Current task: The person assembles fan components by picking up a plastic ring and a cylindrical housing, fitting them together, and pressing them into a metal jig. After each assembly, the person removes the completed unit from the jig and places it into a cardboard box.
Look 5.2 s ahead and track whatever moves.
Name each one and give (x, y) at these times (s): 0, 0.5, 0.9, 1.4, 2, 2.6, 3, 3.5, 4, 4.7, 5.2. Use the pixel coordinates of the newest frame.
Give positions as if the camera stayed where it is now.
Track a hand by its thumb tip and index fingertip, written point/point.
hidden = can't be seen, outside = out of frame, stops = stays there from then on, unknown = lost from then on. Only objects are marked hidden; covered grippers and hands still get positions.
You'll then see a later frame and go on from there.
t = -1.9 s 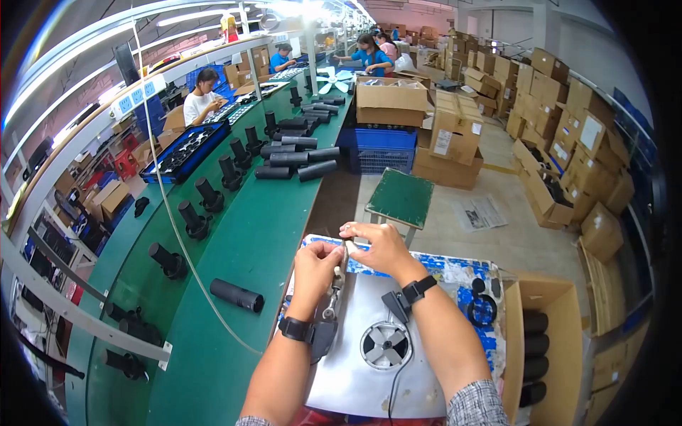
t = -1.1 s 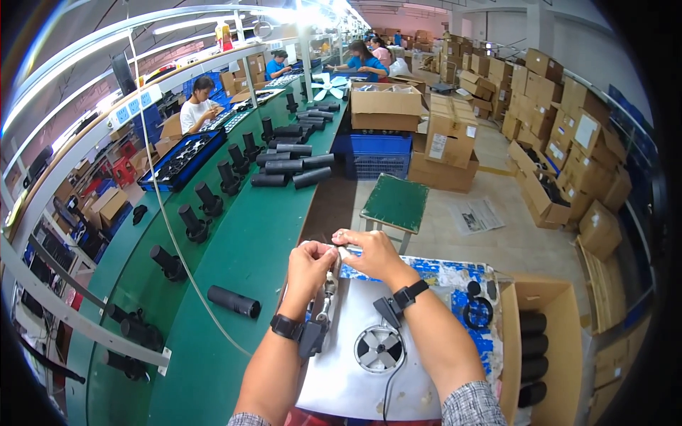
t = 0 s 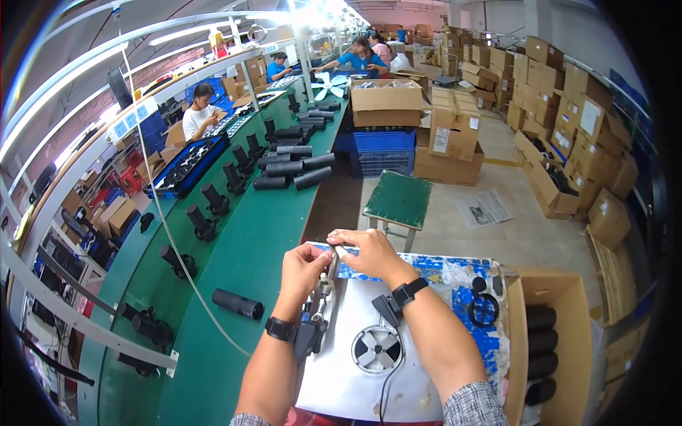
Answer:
left hand: (330, 252)/(328, 258) (330, 252)/(328, 258) (330, 253)/(329, 249) (329, 252)/(327, 248) (329, 255)/(325, 248) (330, 255)/(326, 248) (311, 261)/(314, 258) (321, 271)/(324, 271) (328, 270)/(331, 272) stops

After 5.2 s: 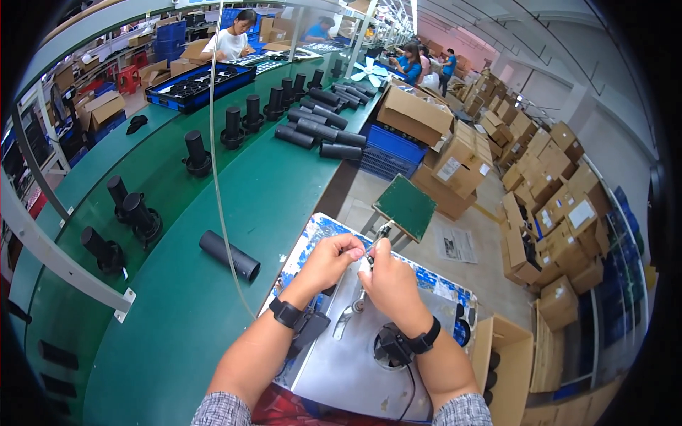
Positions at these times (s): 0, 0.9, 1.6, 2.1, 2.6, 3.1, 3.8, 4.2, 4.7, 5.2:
left hand: (362, 251)/(362, 253) (361, 235)/(357, 239) (363, 235)/(360, 240) (363, 242)/(354, 260) unknown
right hand: (362, 270)/(377, 252) (396, 226)/(397, 219) (379, 226)/(371, 218) (389, 227)/(385, 212) (428, 360)/(431, 358) outside unknown

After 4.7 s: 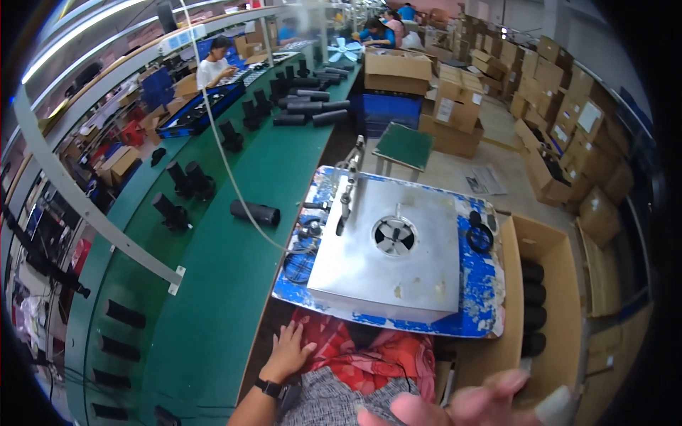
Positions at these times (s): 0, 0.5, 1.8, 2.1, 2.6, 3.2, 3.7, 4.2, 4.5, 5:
black plastic ring: (480, 237) (480, 237) (497, 239) (391, 294) (343, 314) (396, 238) (393, 229) stops
left hand: (315, 346)/(297, 323) (325, 331)/(297, 309) (328, 345)/(335, 341) (362, 302)/(370, 286) (345, 313)/(342, 294) (391, 238)/(377, 224) (383, 229)/(373, 216) (294, 196)/(296, 203) (292, 182)/(306, 208) (383, 253)/(389, 242)
right hand: (554, 400)/(503, 368) (442, 354)/(427, 352) (487, 265)/(487, 257) (387, 335)/(386, 329) (368, 316)/(380, 294) (400, 244)/(421, 226) (403, 237)/(416, 219) (387, 250)/(411, 216) (386, 252)/(411, 214) (399, 236)/(408, 211)

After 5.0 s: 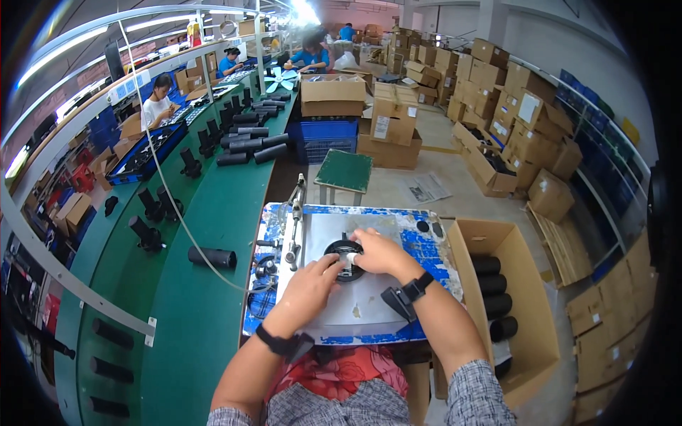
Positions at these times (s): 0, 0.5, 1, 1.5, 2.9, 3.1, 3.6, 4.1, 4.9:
black plastic ring: (343, 259) (345, 259) (341, 262) (341, 262) (341, 262) (341, 262) (341, 262) (341, 262) (414, 153)
black cylindrical housing: (112, 333) (112, 333) (112, 333) (119, 333) (352, 242) (348, 241) (348, 245) (347, 244) (480, 122)
left hand: (338, 280)/(342, 269) (340, 277)/(346, 268) (163, 334)/(157, 331) (113, 326)/(102, 313) (319, 316)/(318, 301) (319, 317)/(319, 303) (314, 316)/(315, 305) (266, 242)/(264, 237) (244, 259)/(239, 242)
right hand: (352, 261)/(356, 237) (358, 251)/(358, 242) (395, 257)/(397, 247) (382, 304)/(386, 297) (343, 256)/(360, 229) (343, 255)/(354, 227) (346, 264)/(349, 232) (344, 263)/(353, 235) (461, 150)/(467, 121)

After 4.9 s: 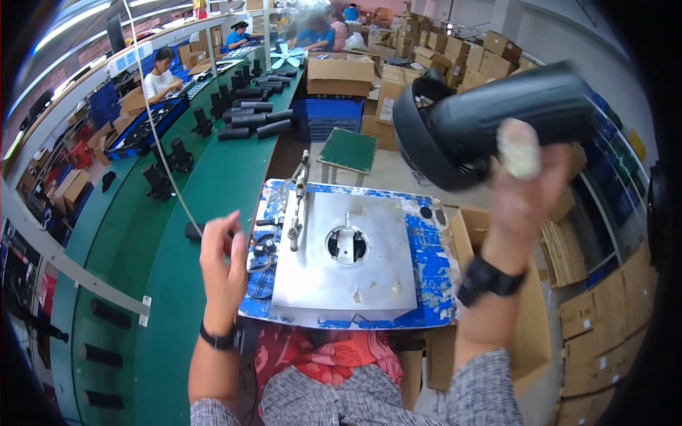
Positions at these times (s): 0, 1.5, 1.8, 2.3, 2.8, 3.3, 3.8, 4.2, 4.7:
black plastic ring: (439, 135) (291, 363) (330, 369) (439, 283) (424, 285) (424, 285) (434, 282) (422, 272) (338, 285)
black cylindrical housing: (506, 112) (254, 377) (268, 370) (288, 359) (309, 304) (312, 310) (162, 290) (169, 291) (169, 291)
left hand: (242, 237)/(237, 219) (263, 391)/(231, 362) (223, 384)/(198, 356) (294, 367)/(272, 330) (305, 294)/(296, 260) (326, 332)/(305, 294) (181, 292)/(160, 284) (244, 325)/(235, 311) (338, 286)/(332, 263)
right hand: (486, 138)/(491, 109) (285, 399)/(273, 343) (321, 397)/(330, 356) (433, 292)/(452, 271) (353, 329)/(366, 271) (364, 312)/(364, 281) (444, 285)/(450, 280) (444, 273)/(440, 247) (358, 291)/(351, 251)

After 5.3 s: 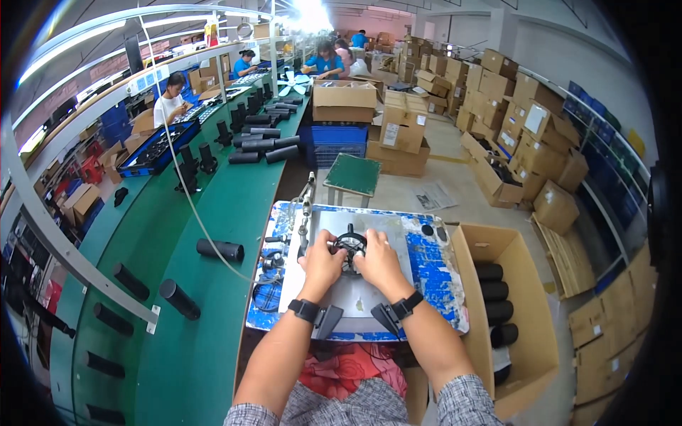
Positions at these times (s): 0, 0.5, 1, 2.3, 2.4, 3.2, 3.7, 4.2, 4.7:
black cylindrical housing: (180, 299) (180, 299) (180, 299) (180, 299) (180, 299) (180, 299) (176, 303) (195, 265) (202, 262)
black cylindrical housing: (131, 281) (131, 281) (131, 281) (131, 281) (131, 281) (140, 264) (143, 336) (183, 347) (334, 238)
left hand: (344, 252)/(332, 242) (307, 249)/(303, 238) (249, 217)/(264, 242) (349, 275)/(358, 263) (347, 277)/(356, 263) (137, 253)/(129, 239) (124, 338)/(101, 329) (163, 337)/(157, 337) (288, 304)/(280, 287)
right hand: (358, 256)/(369, 235) (351, 269)/(364, 239) (341, 275)/(361, 239) (365, 254)/(368, 241) (367, 253)/(370, 240) (341, 328)/(349, 324) (188, 322)/(191, 294) (211, 290)/(205, 276) (344, 267)/(348, 234)

